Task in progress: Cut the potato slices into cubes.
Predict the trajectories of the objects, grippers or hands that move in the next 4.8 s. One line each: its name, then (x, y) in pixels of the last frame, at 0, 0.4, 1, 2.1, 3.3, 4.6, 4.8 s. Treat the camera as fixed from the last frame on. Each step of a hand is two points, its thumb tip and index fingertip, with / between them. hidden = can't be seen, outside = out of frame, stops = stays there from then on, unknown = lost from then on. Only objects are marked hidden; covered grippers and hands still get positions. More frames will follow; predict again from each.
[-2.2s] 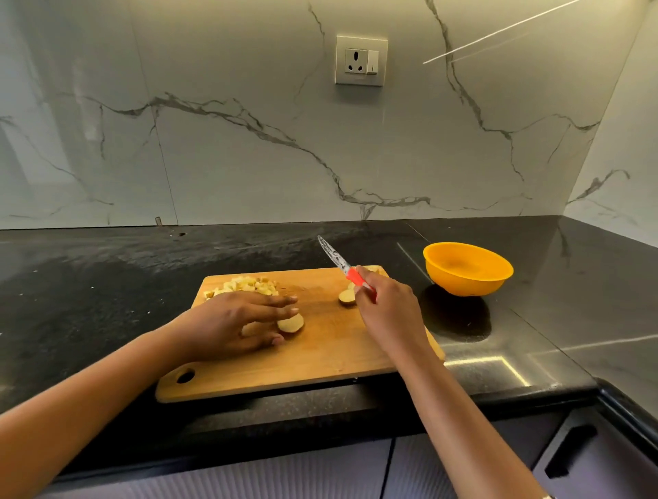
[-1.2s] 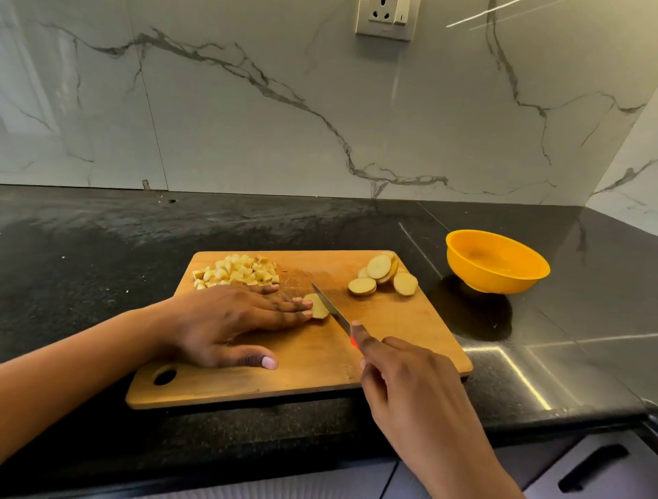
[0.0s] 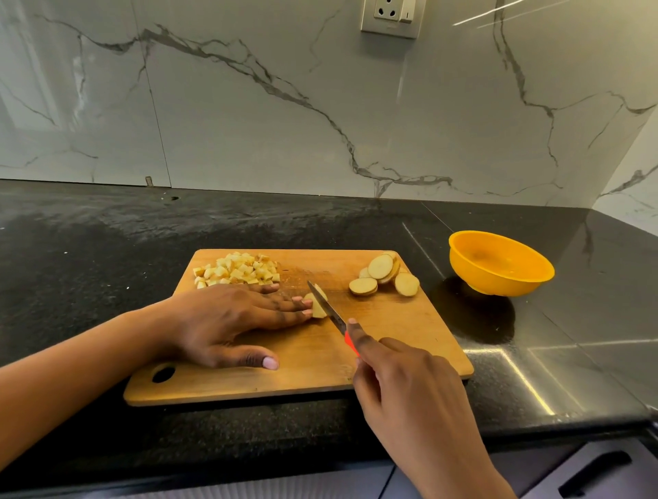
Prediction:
red-handled knife: (343, 328) (333, 323) (340, 327) (373, 391) (385, 268) stops
left hand: (282, 352)/(315, 306) (280, 356)/(314, 307) (279, 342)/(308, 308) (283, 336)/(308, 308) (339, 298)/(362, 264) (302, 306)/(318, 293) (310, 308)/(316, 303)
right hand: (349, 376)/(342, 335) (332, 342)/(324, 283) (337, 360)/(335, 309) (392, 421)/(348, 380) (389, 281)/(396, 243) stops

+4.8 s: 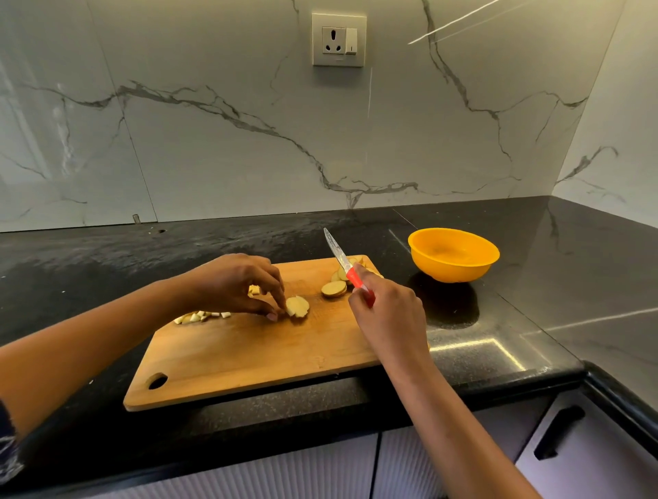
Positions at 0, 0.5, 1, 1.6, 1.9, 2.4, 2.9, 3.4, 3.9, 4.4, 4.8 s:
red-handled knife: (350, 270) (350, 268) (351, 270) (347, 271) (350, 302) (322, 326) (314, 324) (305, 328) (306, 326) (292, 316) (303, 339)
round potato slice: (297, 307) (300, 307) (300, 307) (290, 307) (283, 307) stops
left hand: (281, 310)/(289, 307) (296, 307)/(299, 306) (290, 308)/(306, 299) (297, 317)/(301, 299) (292, 318)/(269, 272) (285, 332)/(270, 286) (276, 338)/(274, 286) (244, 347)/(282, 303) stops
right hand: (351, 281)/(356, 249) (352, 281)/(358, 249) (352, 281)/(358, 249) (349, 281)/(355, 249) (348, 307)/(345, 271) (318, 331)/(317, 291) (310, 329)/(308, 289) (301, 335)/(299, 287) (295, 352)/(296, 312) (287, 332)/(284, 285) (300, 353)/(290, 301)

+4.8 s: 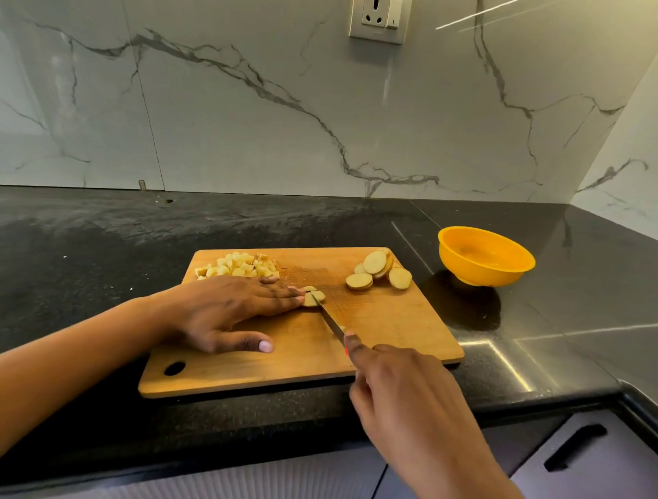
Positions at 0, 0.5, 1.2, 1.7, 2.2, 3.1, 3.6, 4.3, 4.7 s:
red-handled knife: (342, 336) (330, 314) (326, 314) (310, 305) (337, 327) (304, 315) (328, 338) (336, 349) (370, 347)
left hand: (274, 341)/(308, 296) (276, 335)/(308, 294) (273, 346)/(311, 301) (271, 347)/(305, 297) (272, 332)/(297, 292) (276, 325)/(294, 298) (287, 322)/(297, 307) (318, 324)/(310, 315) (296, 304)/(297, 274)
right hand: (339, 352)/(329, 293) (327, 318)/(323, 272) (320, 320)/(319, 270) (311, 330)/(308, 278) (330, 332)/(325, 272) (303, 333)/(296, 280) (326, 372)/(317, 321) (335, 367)/(323, 306) (383, 407)/(364, 358)

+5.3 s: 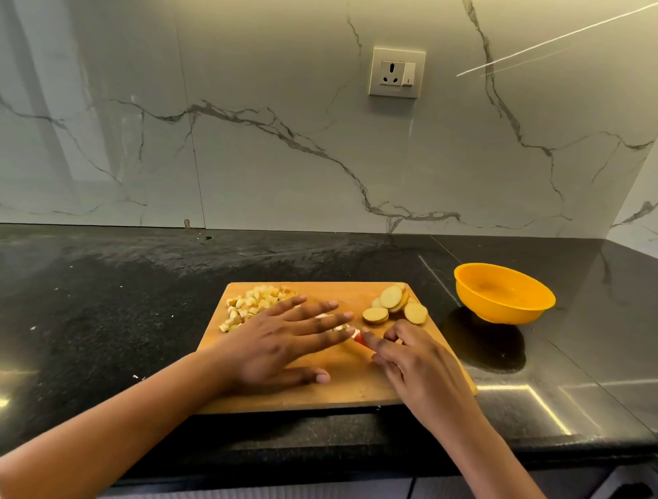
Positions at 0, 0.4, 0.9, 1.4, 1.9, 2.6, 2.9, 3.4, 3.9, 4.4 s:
red-handled knife: (356, 334) (366, 333) (386, 314) (372, 281) (373, 286) (407, 278) (408, 276) (408, 277) (404, 278) (374, 344)
round potato slice: (324, 328) (324, 328) (309, 316) (305, 324) hidden hidden hidden hidden hidden hidden
round potato slice: (375, 314) (375, 314) (375, 314) (375, 314) (375, 314) (379, 311) (373, 310) (367, 303) (343, 312) (328, 334)
left hand: (330, 364)/(356, 322) (304, 334)/(322, 309) (331, 323)/(333, 320) (331, 334)/(339, 318) (289, 284)/(293, 278) (390, 315)/(375, 299) (379, 317)/(377, 300) (372, 312)/(374, 296) (340, 321)/(362, 301) (302, 362)/(327, 334)
right hand: (378, 380)/(362, 340) (382, 369)/(372, 330) (393, 333)/(394, 300) (379, 293)/(383, 267) (381, 298)/(386, 273) (413, 290)/(422, 271) (414, 289)/(424, 270) (412, 290)/(423, 270) (409, 291)/(419, 272) (377, 349)/(375, 311)

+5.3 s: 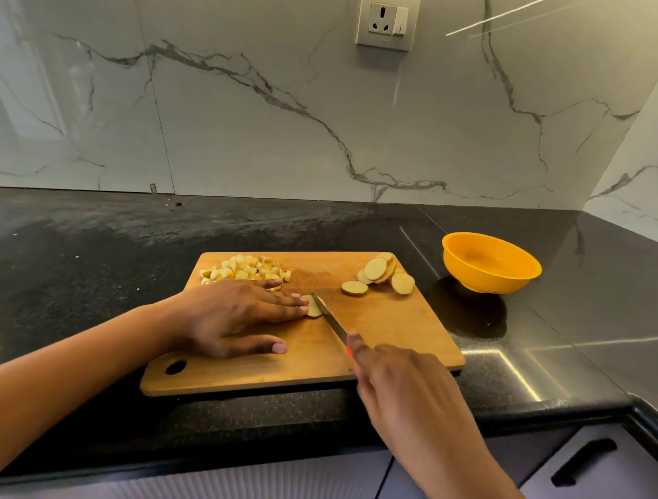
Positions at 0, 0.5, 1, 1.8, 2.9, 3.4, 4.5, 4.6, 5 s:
red-handled knife: (345, 339) (350, 331) (330, 326) (389, 328) (370, 342) (388, 334) (358, 341) (362, 337) (372, 338)
left hand: (283, 339)/(310, 306) (285, 326)/(305, 299) (284, 332)/(305, 303) (286, 308)/(305, 288) (310, 311)/(314, 290) (330, 316)/(335, 298) (323, 319)/(316, 293) (317, 306)/(317, 287) (303, 333)/(319, 298)
right hand: (346, 400)/(340, 346) (356, 379)/(351, 338) (326, 328)/(318, 282) (388, 356)/(378, 313) (369, 342)/(359, 299) (387, 331)/(380, 288) (357, 336)/(351, 295) (359, 334)/(352, 293) (373, 338)/(365, 293)

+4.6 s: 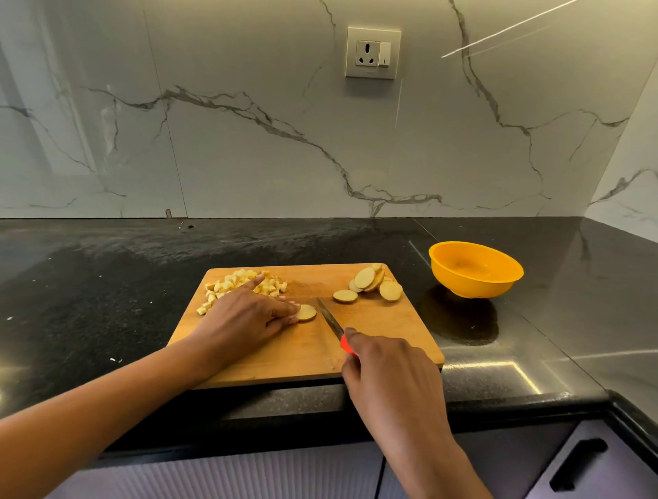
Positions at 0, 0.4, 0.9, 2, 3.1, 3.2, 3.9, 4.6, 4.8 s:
red-handled knife: (342, 336) (350, 336) (329, 337) (319, 326) (343, 310) (351, 297) (364, 277) stops
round potato slice: (304, 312) (305, 312) (305, 312) (305, 312) (305, 312) (305, 312) (296, 302) (288, 293) (292, 291)
left hand: (306, 311)/(308, 296) (290, 334)/(310, 305) (267, 342)/(301, 309) (265, 336)/(296, 308) (273, 319)/(294, 299) (280, 323)/(303, 301) (331, 339)/(341, 336) (298, 297)/(309, 295) (280, 282)/(291, 279)
right hand: (339, 333)/(334, 298) (349, 336)/(344, 297) (327, 336)/(325, 294) (317, 323)/(316, 279) (349, 323)/(339, 288) (357, 317)/(348, 283) (368, 285)/(373, 258) stops

